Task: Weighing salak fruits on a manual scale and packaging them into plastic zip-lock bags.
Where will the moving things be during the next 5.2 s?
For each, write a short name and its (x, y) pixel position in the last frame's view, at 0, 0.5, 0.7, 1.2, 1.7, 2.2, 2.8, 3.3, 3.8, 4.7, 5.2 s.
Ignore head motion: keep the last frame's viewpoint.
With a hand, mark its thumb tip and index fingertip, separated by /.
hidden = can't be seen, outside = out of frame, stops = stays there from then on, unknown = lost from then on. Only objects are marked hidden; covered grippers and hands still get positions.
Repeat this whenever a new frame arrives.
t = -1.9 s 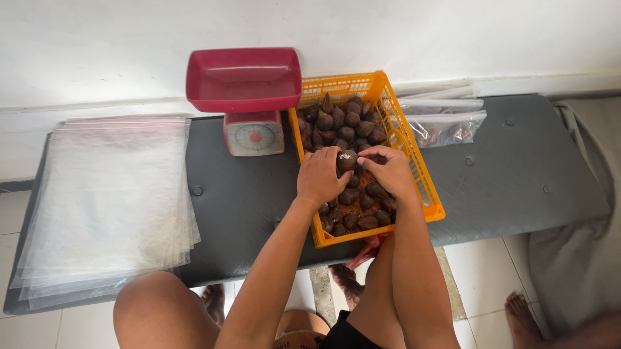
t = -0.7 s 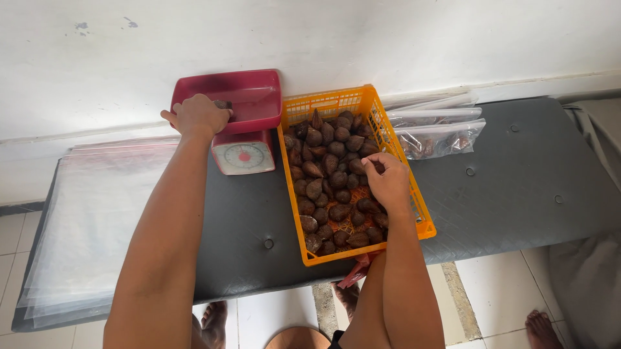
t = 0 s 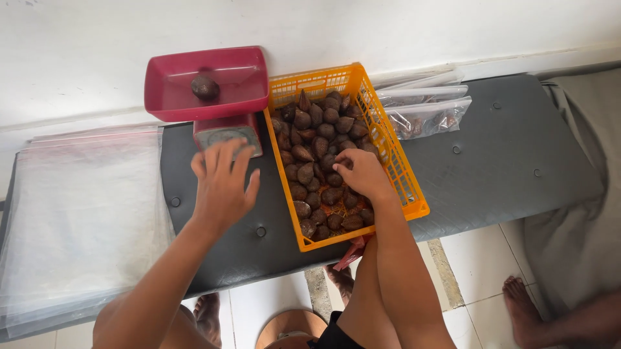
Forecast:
brown salak fruit: (302, 208) (302, 208) (302, 208) (302, 208) hidden hidden (307, 206) (306, 198) (302, 173) (218, 78) (176, 91)
left hand: (255, 169)/(252, 149) (217, 200)/(218, 190) (218, 199)/(220, 191) (232, 206)/(230, 217) (230, 207)/(225, 215) (232, 208)/(228, 213) (234, 210)/(230, 216) (233, 211)/(229, 216) (259, 208)/(254, 193) (229, 91)/(209, 81) (186, 94)/(163, 97)
right hand: (337, 166)/(337, 163) (314, 207)/(321, 205) (314, 207)/(320, 203) (338, 192)/(336, 194) (306, 208)/(307, 205) (305, 216)/(307, 210) (304, 214)/(307, 203) (305, 203)/(312, 193) (307, 180)/(309, 169) (327, 152)/(324, 144) (329, 151)/(329, 144)

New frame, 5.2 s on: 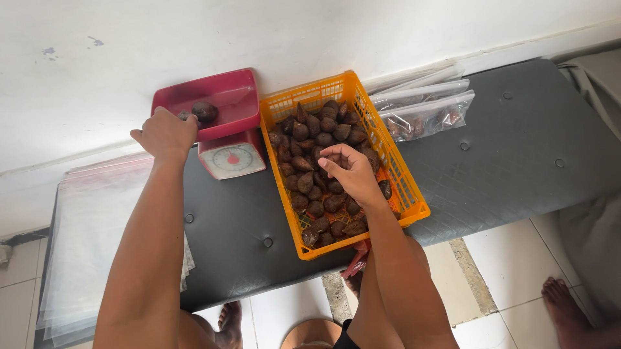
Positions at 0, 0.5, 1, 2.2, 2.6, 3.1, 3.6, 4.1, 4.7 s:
brown salak fruit: (183, 117) (197, 110) (197, 118) stops
brown salak fruit: hidden hidden hidden hidden hidden (309, 206) (302, 192) (307, 188) (306, 184)
left hand: (192, 119)/(172, 123) (203, 109)/(198, 107) (210, 201)/(221, 197) (181, 231)/(197, 220) (185, 231)/(201, 219) (190, 229)/(205, 219) (187, 232)/(201, 220) (187, 232)/(200, 220) (261, 224)/(260, 206)
right hand: (321, 160)/(321, 153) (320, 161)/(321, 155) (335, 157)/(337, 169) (326, 208)/(344, 199) (320, 201)/(323, 195) (305, 212)/(298, 197) (305, 201)/(307, 190) (314, 183)/(311, 189) (311, 170)/(305, 196)

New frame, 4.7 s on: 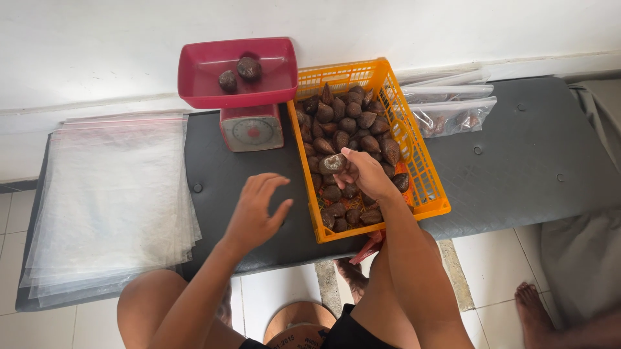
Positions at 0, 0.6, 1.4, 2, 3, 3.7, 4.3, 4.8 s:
brown salak fruit: (333, 165) (345, 152) (198, 69) (229, 81) (241, 82) stops
pointed brown salak fruit: hidden hidden hidden hidden hidden hidden (340, 208) (346, 171)
left hand: (289, 200)/(289, 181) (354, 162)/(340, 146) (194, 81)/(181, 76) (212, 79)/(203, 83) (223, 198)/(238, 191) (219, 209)/(230, 199) (228, 207)/(238, 198) (227, 208)/(236, 198)
right hand: (343, 151)/(332, 177) (358, 140)/(341, 163) (365, 134)/(341, 151) (369, 131)/(344, 145) (352, 162)/(353, 158) (346, 218)/(348, 209) (340, 213)/(351, 208) (354, 186)/(358, 167)

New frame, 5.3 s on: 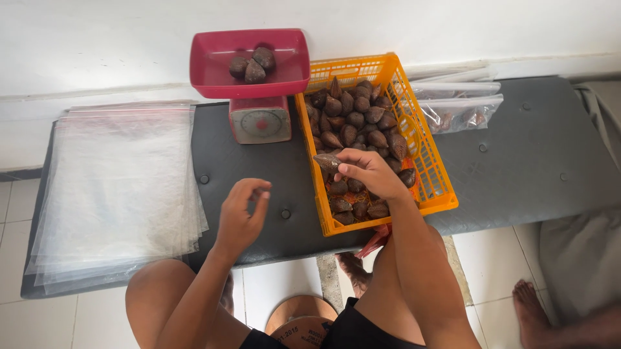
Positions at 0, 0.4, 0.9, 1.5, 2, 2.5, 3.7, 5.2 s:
pointed brown salak fruit: (328, 163) (328, 158) (237, 64) (222, 73) (228, 74) (234, 75) stops
brown salak fruit: hidden hidden hidden hidden hidden hidden (332, 93) (275, 75)
clear zip-lock bag: (120, 184) (120, 184) (120, 184) (120, 184) (120, 184) (120, 184) (120, 184) (107, 195)
left hand: (264, 192)/(269, 185) (342, 163)/(327, 143) (250, 76)/(233, 58) (221, 68)/(209, 67) (238, 73)/(235, 72) (211, 177)/(224, 174) (186, 174)/(194, 167) (181, 187)/(170, 181)
right hand: (337, 167)/(328, 168) (349, 160)/(331, 170) (373, 133)/(340, 141) (384, 125)/(349, 130) (374, 125)/(350, 132) (359, 142)/(359, 141) (335, 107)/(337, 81) (290, 187)/(287, 183)

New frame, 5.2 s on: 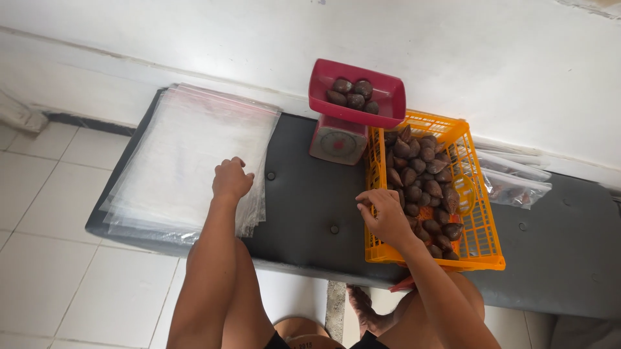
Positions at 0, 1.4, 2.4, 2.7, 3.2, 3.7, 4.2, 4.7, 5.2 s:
clear zip-lock bag: (194, 163) (185, 153) (236, 177) (242, 172) (243, 172) (245, 173) (246, 172) (248, 171) (252, 172)
left hand: (251, 176)/(242, 168) (166, 126)/(176, 120) (310, 163)/(324, 151) (275, 260)/(280, 241) (260, 226)/(260, 223) (293, 233)/(290, 222) (282, 224)/(282, 225) (278, 224)/(279, 226) (262, 223)/(270, 218)
right hand: (360, 204)/(358, 200) (366, 211)/(361, 208) (311, 221)/(309, 221) (300, 214)/(300, 217) (301, 202)/(310, 195) (304, 206)/(313, 199) (304, 218)/(315, 205) (293, 228)/(302, 216) (305, 220)/(305, 214)

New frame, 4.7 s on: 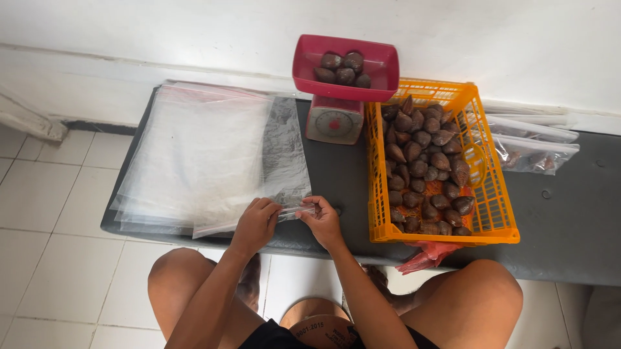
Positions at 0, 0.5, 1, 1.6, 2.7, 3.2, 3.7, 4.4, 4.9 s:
clear zip-lock bag: (245, 160) (251, 161) (244, 162) (238, 167) (247, 165) (260, 173) (267, 193) (269, 185) (265, 179)
left hand: (280, 211)/(281, 212) (265, 210)/(273, 205) (199, 222)/(188, 212) (204, 237)/(194, 238) (208, 233)/(204, 228) (228, 225)/(233, 229) (222, 241)/(214, 229) (208, 218)/(200, 220) (224, 223)/(210, 221)
right hand: (297, 213)/(305, 200) (308, 204)/(308, 198) (314, 200)/(316, 193) (310, 202)/(315, 197) (313, 206)/(315, 201) (312, 205)/(309, 205) (331, 214)/(332, 199) (336, 198)/(338, 195) (329, 212)/(330, 211)

